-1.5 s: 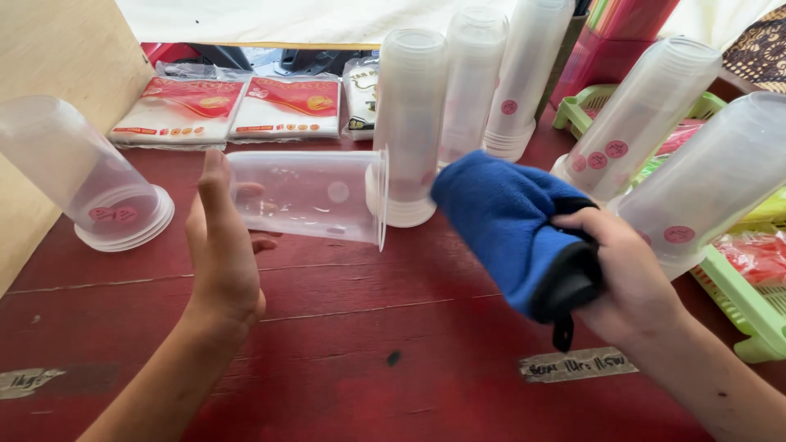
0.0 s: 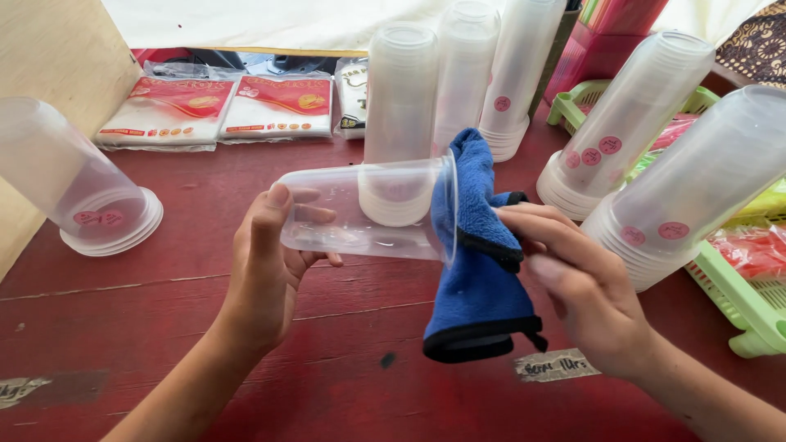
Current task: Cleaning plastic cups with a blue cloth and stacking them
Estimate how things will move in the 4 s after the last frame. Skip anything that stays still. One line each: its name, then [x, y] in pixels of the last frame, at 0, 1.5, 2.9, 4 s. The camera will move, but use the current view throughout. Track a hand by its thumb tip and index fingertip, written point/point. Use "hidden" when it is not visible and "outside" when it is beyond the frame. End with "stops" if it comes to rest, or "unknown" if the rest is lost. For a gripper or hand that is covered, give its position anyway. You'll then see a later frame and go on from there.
clear plastic cup: [368, 210] [352, 242] [337, 220] [378, 233]
blue cloth with black trim: [479, 258] [467, 284] [410, 317] [474, 207]
left hand: [278, 192]/[319, 196] [293, 199]/[313, 242] [255, 189]/[297, 242] [301, 213]/[324, 243]
right hand: [538, 260]/[496, 219] [540, 198]/[530, 184] [424, 394]/[396, 343] [510, 251]/[485, 231]

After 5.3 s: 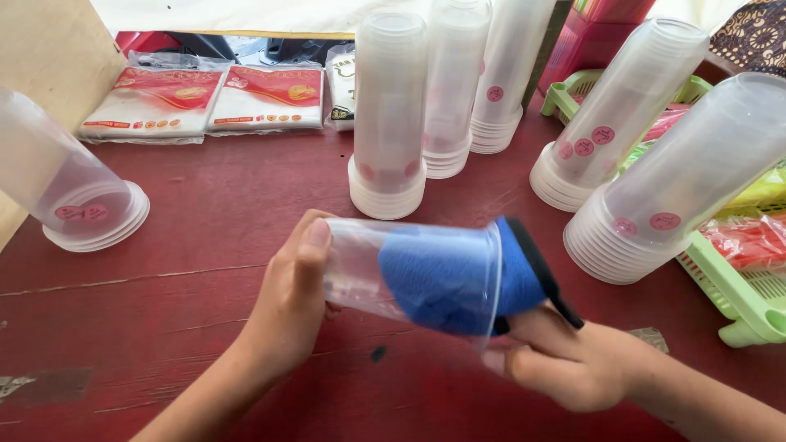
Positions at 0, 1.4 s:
clear plastic cup: [413, 275] [462, 344]
blue cloth with black trim: [467, 276] [446, 352]
left hand: [318, 226]/[347, 255] [375, 272]/[406, 282]
right hand: [500, 359]/[494, 340] outside/[473, 435]

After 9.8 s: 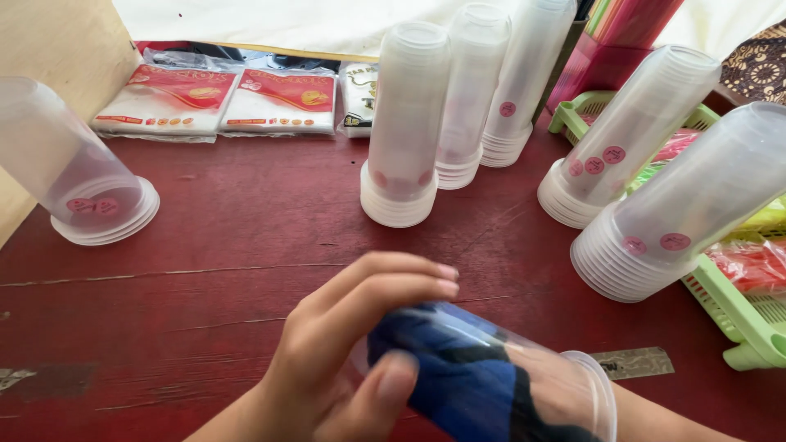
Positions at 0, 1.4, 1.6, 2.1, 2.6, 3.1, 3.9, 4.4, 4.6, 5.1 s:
clear plastic cup: [485, 378] [439, 349] [427, 331] [401, 298] [370, 265] [339, 229] [432, 261] [441, 271] [444, 264] [471, 244]
blue cloth with black trim: [461, 374] [498, 351] [494, 333] [495, 300] [499, 266] [516, 252] [477, 302] stops
left hand: [398, 366]/[445, 295] [314, 286]/[377, 262] [305, 270]/[361, 250] [284, 242]/[338, 228] [254, 201]/[315, 204] [216, 191]/[276, 184] [367, 276]/[368, 225] [425, 319]/[344, 183] [393, 276]/[377, 212] [420, 317]/[422, 254]
right hand: outside outside/[474, 409] [546, 412]/[500, 361] [555, 340]/[505, 298] [632, 247]/[509, 255] [524, 249]/[513, 214] [520, 247]/[493, 184] [566, 261]/[501, 203] [555, 275]/[517, 194] [509, 343]/[529, 187]

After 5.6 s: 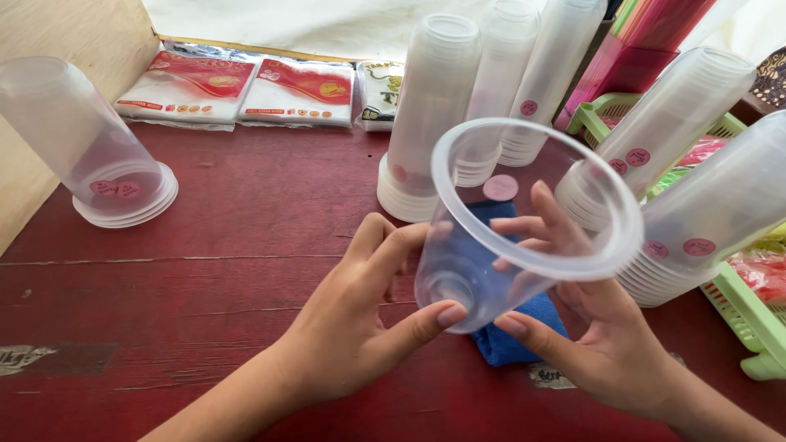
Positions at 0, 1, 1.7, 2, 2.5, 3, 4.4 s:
clear plastic cup: [510, 231] [517, 275] [509, 254] [484, 234] [479, 222] [504, 220] [503, 211]
left hand: [454, 315]/[449, 231] [462, 330]/[443, 197] [452, 319]/[446, 217] [419, 282]/[439, 239] [430, 270]/[349, 150] [425, 265]/[434, 245] [441, 290]/[446, 237]
right hand: [508, 324]/[542, 193] [534, 271]/[535, 199] [500, 317]/[542, 208] [504, 325]/[543, 210] [500, 305]/[544, 216] [551, 285]/[610, 170] [541, 300]/[586, 201]

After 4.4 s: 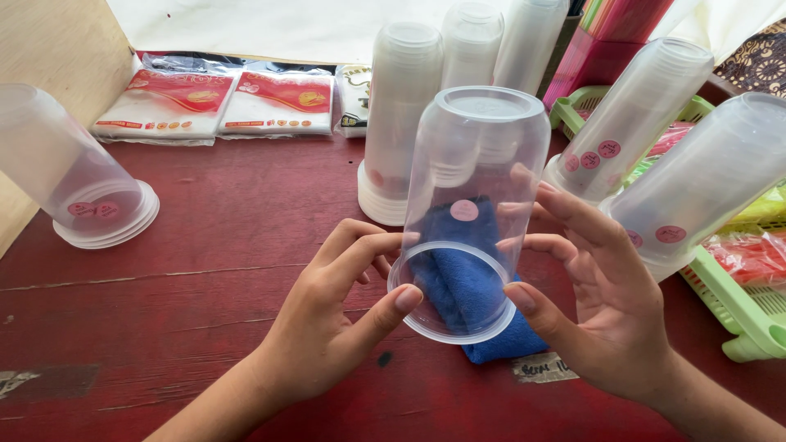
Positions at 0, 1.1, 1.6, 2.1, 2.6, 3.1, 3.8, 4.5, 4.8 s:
clear plastic cup: [469, 211] [448, 253] [449, 257] [448, 262] [425, 227] [375, 231] [379, 254] [391, 264] [383, 263]
blue cloth with black trim: [479, 285] [479, 285] [479, 285] [479, 285] [479, 285] [479, 285] [520, 241] [518, 254] [511, 257]
left hand: [412, 292]/[418, 239] [387, 263]/[419, 333] [385, 262]/[377, 334] [381, 256]/[357, 325] [391, 265]/[393, 201] [378, 281]/[342, 187] [387, 288]/[394, 207] [406, 290]/[404, 215] [402, 286]/[396, 216]
right hand: [512, 297]/[548, 196] [545, 285]/[497, 208] [539, 283]/[492, 209] [534, 281]/[486, 216] [507, 280]/[471, 212] [467, 341]/[454, 245] [522, 252]/[525, 206] [507, 262]/[506, 225] [496, 276]/[472, 246]

